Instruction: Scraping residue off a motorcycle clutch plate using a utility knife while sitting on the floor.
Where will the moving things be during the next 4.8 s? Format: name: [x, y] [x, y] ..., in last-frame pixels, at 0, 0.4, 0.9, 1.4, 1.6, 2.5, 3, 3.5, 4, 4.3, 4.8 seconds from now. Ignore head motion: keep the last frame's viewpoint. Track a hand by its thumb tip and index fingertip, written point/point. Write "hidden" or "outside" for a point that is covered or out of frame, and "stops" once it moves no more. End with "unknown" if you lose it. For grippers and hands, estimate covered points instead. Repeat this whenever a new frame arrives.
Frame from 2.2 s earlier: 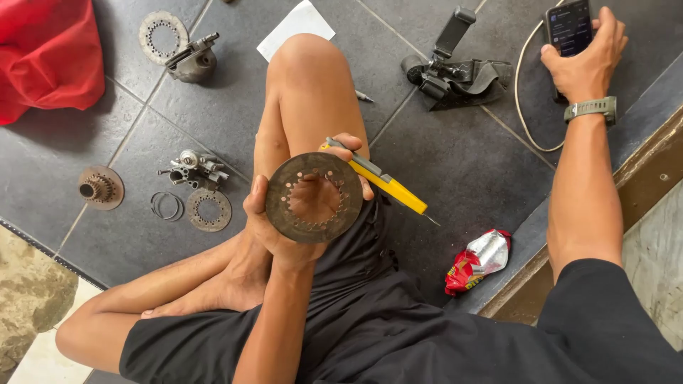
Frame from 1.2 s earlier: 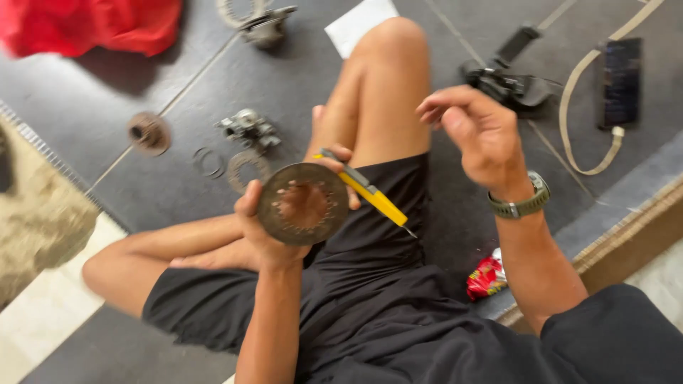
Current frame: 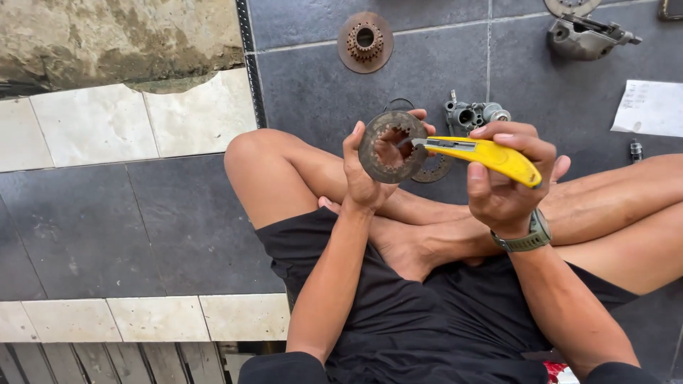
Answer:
yellow and gray utility knife: [482, 156] [480, 154] [477, 157] [468, 160] [473, 158] [468, 166] [466, 162] [468, 156] [472, 155] [474, 158] [467, 157]
left hand: [358, 123]/[417, 111] [365, 129]/[418, 118] [378, 133]/[423, 121] [374, 132]/[416, 117] [372, 133]/[414, 114] [369, 131]/[414, 116] [374, 131]/[416, 115] [372, 131]/[414, 113] [381, 132]/[418, 113] stops
right hand: [477, 162]/[506, 139] [475, 161]/[502, 140] [470, 159]/[484, 146] [461, 166]/[470, 151] [463, 165]/[468, 150] [458, 171]/[467, 156] [459, 169]/[466, 154] [456, 165]/[474, 149] [464, 161]/[484, 153] [463, 161]/[477, 153] [459, 165]/[471, 145]

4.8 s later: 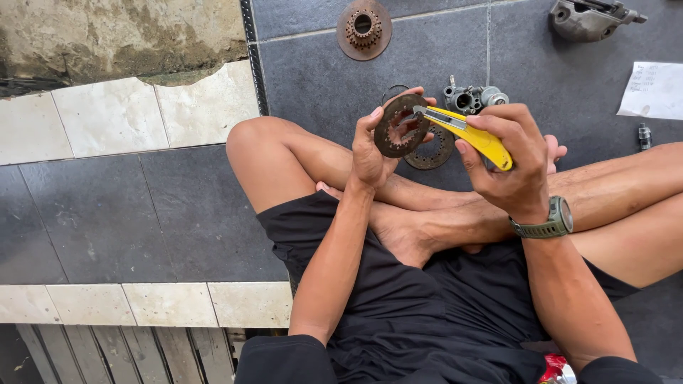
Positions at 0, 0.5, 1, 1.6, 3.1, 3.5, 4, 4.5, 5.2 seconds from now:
yellow and gray utility knife: [467, 132] [472, 136] [468, 137] [465, 136] [469, 137] [467, 134] [466, 138] [463, 135] [451, 145]
right hand: [459, 141]/[472, 119] [461, 137]/[475, 135] [456, 146]/[471, 130] [455, 145]/[473, 125] [458, 138]/[477, 129] [456, 140]/[475, 130] [455, 141]/[472, 130] [454, 140]/[474, 129] [442, 152]/[453, 134]

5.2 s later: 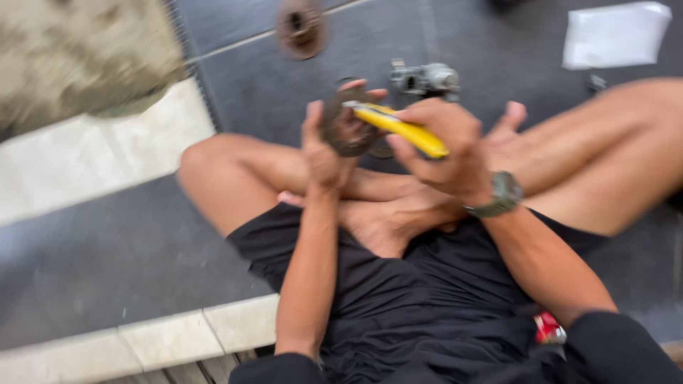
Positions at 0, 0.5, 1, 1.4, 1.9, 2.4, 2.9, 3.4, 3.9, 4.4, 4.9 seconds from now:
dark toothed clutch plate: [350, 122] [369, 148] [372, 139] [365, 138] [352, 141] [350, 117] [350, 113] [349, 113] [351, 113] [351, 115] [359, 133]
yellow and gray utility knife: [399, 126] [414, 103] [399, 101] [390, 103] [379, 104] [426, 111] [414, 114] [410, 109] [410, 114] [436, 99] [417, 70]
left hand: [312, 102]/[359, 80] [323, 134]/[381, 111] [321, 122]/[395, 99] [317, 122]/[387, 99] [313, 131]/[374, 103] [314, 100]/[361, 76] [317, 100]/[358, 74] [322, 99]/[359, 75] [321, 99]/[359, 75] [319, 101]/[355, 74] [320, 118]/[345, 87]
right hand: [393, 134]/[399, 115] [407, 126]/[415, 95] [408, 134]/[411, 88] [397, 137]/[401, 91] [395, 138]/[395, 98] [433, 116]/[438, 100] [419, 120]/[423, 110] [412, 116]/[417, 105] [409, 121]/[416, 108] [426, 104]/[435, 102] [412, 90]/[413, 60]

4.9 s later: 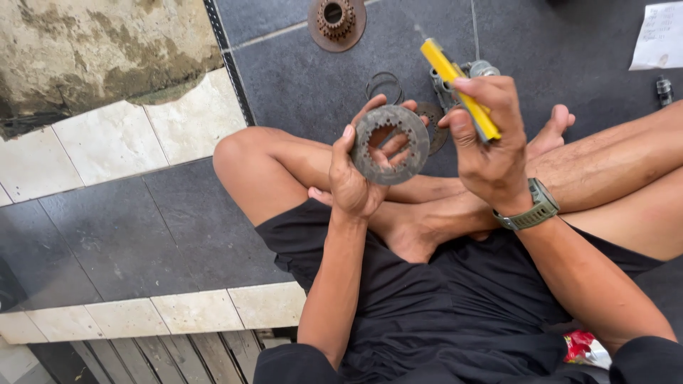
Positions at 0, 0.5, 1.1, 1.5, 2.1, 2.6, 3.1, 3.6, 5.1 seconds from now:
dark toothed clutch plate: [390, 145] [399, 52] outside outside outside outside outside [367, 3] [376, 10]
yellow and gray utility knife: [460, 90] outside outside outside outside outside outside outside outside
left hand: [350, 128]/[378, 95] [365, 29]/outside outside outside outside outside outside outside outside
right hand: [453, 110]/[457, 79] outside outside outside outside outside outside outside outside

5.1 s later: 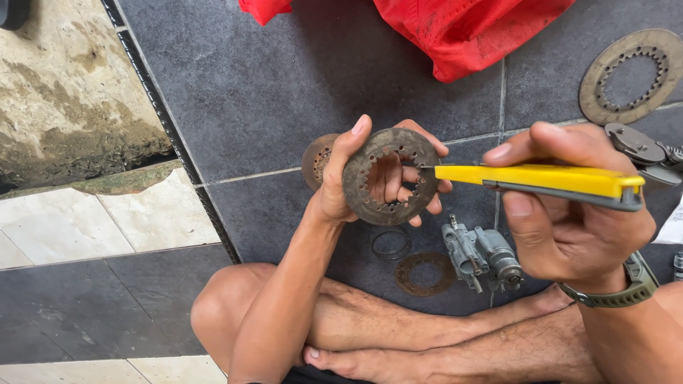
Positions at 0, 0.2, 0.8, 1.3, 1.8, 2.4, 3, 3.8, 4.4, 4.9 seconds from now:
dark toothed clutch plate: [391, 177] [397, 180] [401, 170] [415, 192] [352, 329] [327, 262] [348, 217] [348, 213] [341, 207] [339, 207]
yellow and gray utility knife: [534, 180] [544, 178] [531, 189] [548, 220] outside [491, 266] [490, 247] [498, 251] [471, 250] [480, 253]
left hand: [364, 120]/[440, 148] [371, 122]/[445, 150] [377, 119]/[445, 139] [371, 150]/[470, 141] [281, 339]/[392, 237] [278, 306]/[360, 164] [315, 261]/[360, 129] [308, 254]/[347, 127] [308, 251]/[339, 125] [298, 250]/[337, 126]
right hand: [499, 193]/[539, 140] [492, 186]/[546, 146] [496, 184]/[521, 139] [508, 220]/[542, 200] [490, 378]/outside [483, 284]/[497, 258] [485, 264]/[487, 222] [475, 260]/[463, 222] [462, 258]/[453, 218] [461, 256]/[461, 218]

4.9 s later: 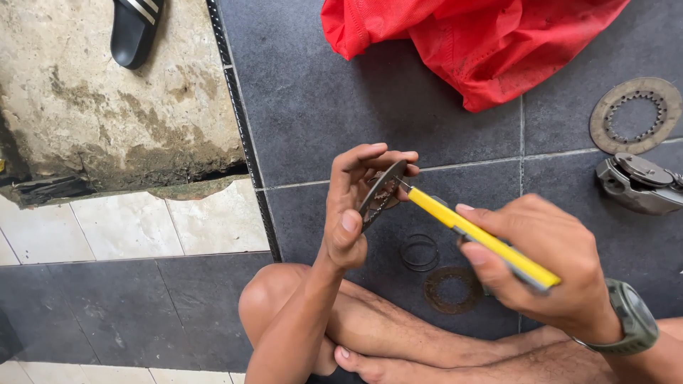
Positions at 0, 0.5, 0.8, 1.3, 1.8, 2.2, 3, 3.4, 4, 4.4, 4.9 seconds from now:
dark toothed clutch plate: [381, 195] [380, 200] [382, 203] [385, 199] [391, 203] [391, 321] outside outside outside outside outside
yellow and gray utility knife: [480, 239] [475, 231] [480, 241] [481, 233] [493, 235] [517, 375] outside hidden hidden hidden hidden
left hand: [354, 215]/[382, 146] [349, 218]/[381, 150] [348, 217]/[385, 154] [354, 215]/[390, 154] [361, 218]/[398, 152] [352, 341]/[390, 256] outside outside outside outside outside
right hand: [467, 243]/[466, 211] [471, 245]/[472, 213] [472, 252]/[469, 222] [472, 250]/[466, 216] [479, 246]/[475, 211] [489, 369]/[481, 338] outside unknown

